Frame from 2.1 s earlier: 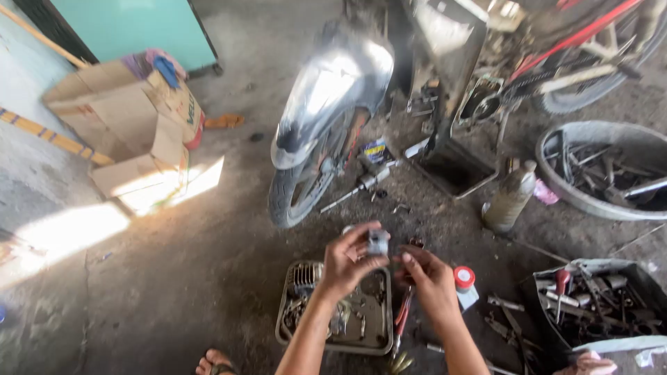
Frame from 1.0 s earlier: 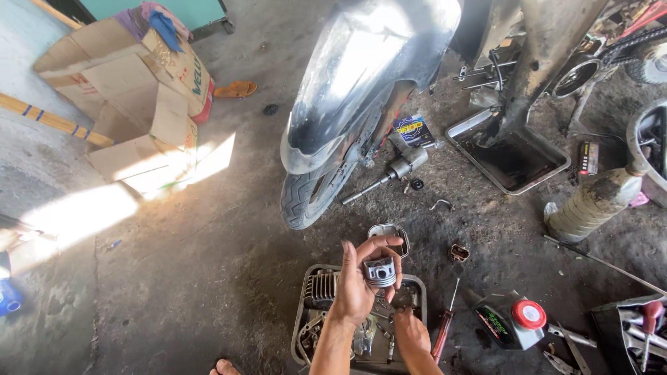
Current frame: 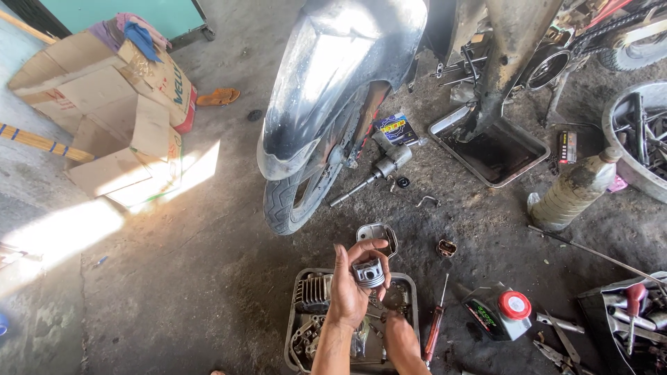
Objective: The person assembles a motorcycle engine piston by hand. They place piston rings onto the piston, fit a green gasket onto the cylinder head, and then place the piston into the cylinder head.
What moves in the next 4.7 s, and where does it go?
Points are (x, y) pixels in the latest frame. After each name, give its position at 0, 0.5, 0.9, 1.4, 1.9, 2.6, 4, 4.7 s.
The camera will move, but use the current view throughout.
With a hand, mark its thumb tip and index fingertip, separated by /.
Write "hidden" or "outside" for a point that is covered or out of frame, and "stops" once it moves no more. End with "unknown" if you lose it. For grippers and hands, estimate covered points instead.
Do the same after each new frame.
silver engine piston: (368, 273) (375, 272) (392, 286) (389, 296) (391, 274) (395, 278) (403, 264) (403, 280)
tiny wire circlip: hidden (427, 262) (417, 270) (410, 276) (405, 274) (403, 278) hidden (406, 291)
left hand: (338, 250)/(384, 244) (404, 272)/(402, 270) (414, 279)/(413, 277) (402, 278)/(410, 277) (363, 258)/(403, 246) (373, 265)/(403, 234) (417, 282)/(414, 245) (404, 292)/(408, 252)
right hand: (396, 331)/(397, 317) (432, 269)/(430, 258) (425, 276)/(418, 268) (414, 282)/(414, 282) (410, 284)/(409, 275) (411, 286)/(411, 276) (398, 288)/(417, 275) (410, 299)/(412, 292)

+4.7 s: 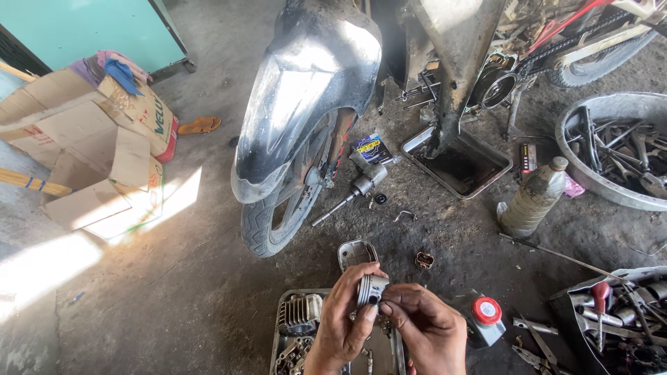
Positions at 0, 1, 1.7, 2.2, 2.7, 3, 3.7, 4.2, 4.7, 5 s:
silver engine piston: (372, 291) (368, 297) (374, 298) (366, 299) (349, 294) (330, 287) (365, 292) (378, 299) (373, 306) (373, 309)
slim pointed metal tool: (544, 347) (544, 347) (544, 347) (544, 347) (544, 347) (544, 347) (529, 343) (466, 335) (378, 323) (378, 324)
left hand: (373, 303)/(376, 264) (370, 302)/(377, 279) (372, 309)/(382, 279) (368, 306)/(377, 288) (349, 299)/(359, 281) (330, 293)/(338, 275) (367, 299)/(376, 281) (380, 305)/(389, 288) (375, 314)/(384, 293) (375, 316)/(386, 293)
right hand: (383, 310)/(384, 303) (380, 316)/(378, 312) (384, 314)/(385, 319) (375, 312)/(374, 313) (354, 308)/(355, 304) (414, 293)/(412, 287) (534, 333)/(520, 328) (431, 319)/(422, 315) (386, 334)/(376, 319) (385, 338)/(376, 321)

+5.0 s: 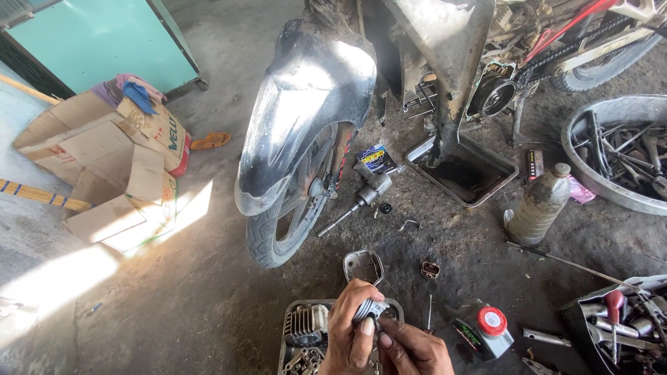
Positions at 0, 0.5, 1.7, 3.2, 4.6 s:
silver engine piston: (370, 310) (372, 314) (364, 315) (355, 315) (359, 308)
slim pointed metal tool: (379, 329) (380, 331) (374, 333) (363, 333) (382, 324)
left hand: (371, 317)/(383, 296) (371, 321)/(384, 299) (366, 321)/(376, 302) (358, 322)/(369, 304) (381, 330)/(365, 293)
right hand: (385, 342)/(377, 325) (384, 342)/(378, 331) (373, 344)/(370, 332) (366, 346)/(363, 339) (387, 335)/(378, 331)

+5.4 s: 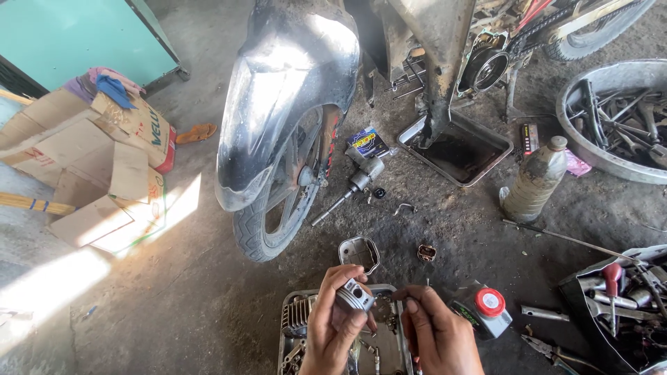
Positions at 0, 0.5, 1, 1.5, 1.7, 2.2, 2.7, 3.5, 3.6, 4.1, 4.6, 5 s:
silver engine piston: (355, 296) (352, 306) (354, 315) stops
slim pointed metal tool: (403, 305) (403, 304) (376, 323) (376, 325) (372, 327) (373, 325) (372, 328) (369, 328) (368, 328) (369, 327) stops
left hand: (364, 307)/(360, 268) (373, 320)/(363, 289) (334, 299)/(362, 296) (344, 306)/(362, 302) (334, 300)/(359, 302) (331, 297)/(361, 305) (335, 298)/(363, 308) stops
right hand: (413, 306)/(399, 299) (408, 307)/(402, 316) (385, 336)/(379, 324) (381, 338)/(378, 326) (378, 338)/(374, 332) (376, 337)/(378, 326) (377, 340)/(375, 327) (374, 339)/(371, 326) (373, 338)/(371, 327) (373, 339)/(370, 329) (369, 342)/(368, 338) (370, 338)/(368, 325)

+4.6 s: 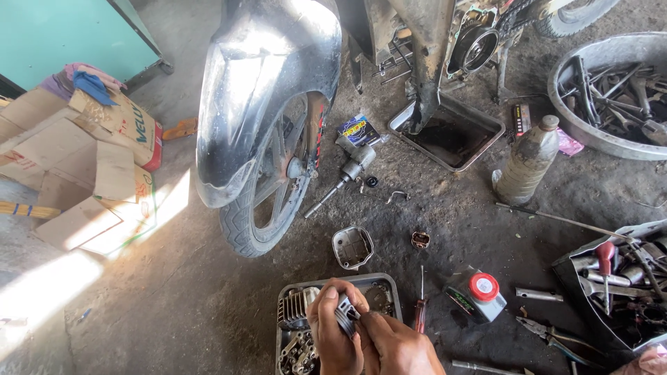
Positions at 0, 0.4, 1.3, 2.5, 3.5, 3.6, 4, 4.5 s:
silver engine piston: (346, 314) (345, 313) (347, 314) (331, 318) (346, 330) (349, 331) stops
left hand: (332, 293)/(356, 301) (328, 295)/(353, 303) (336, 293)/(359, 301) (306, 298)/(335, 304) (344, 295)/(365, 319) (348, 296)/(367, 321) (362, 296)/(371, 323) (358, 296)/(371, 322)
right hand: (362, 335)/(362, 331) (364, 331)/(361, 318) (363, 331)/(359, 326) (359, 336)/(352, 330) (374, 344)/(364, 339) (378, 347)/(361, 329) (382, 341)/(368, 335) (388, 334)/(370, 319)

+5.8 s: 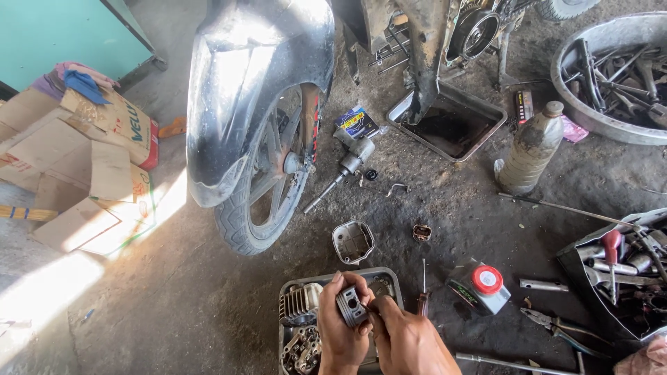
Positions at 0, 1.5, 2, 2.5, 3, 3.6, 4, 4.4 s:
silver engine piston: (351, 306) (356, 308) (354, 306) (352, 310) (351, 312) (341, 314) stops
left hand: (337, 281)/(365, 289) (338, 287)/(368, 296) (337, 288)/(363, 292) (342, 288)/(368, 302) (366, 299)/(363, 293) (323, 283)/(350, 292) (315, 280)/(346, 293) (309, 284)/(342, 298)
right hand: (378, 322)/(377, 318) (375, 335)/(367, 316) (374, 329)/(364, 310) (373, 340)/(365, 326) (369, 331)/(363, 318) stops

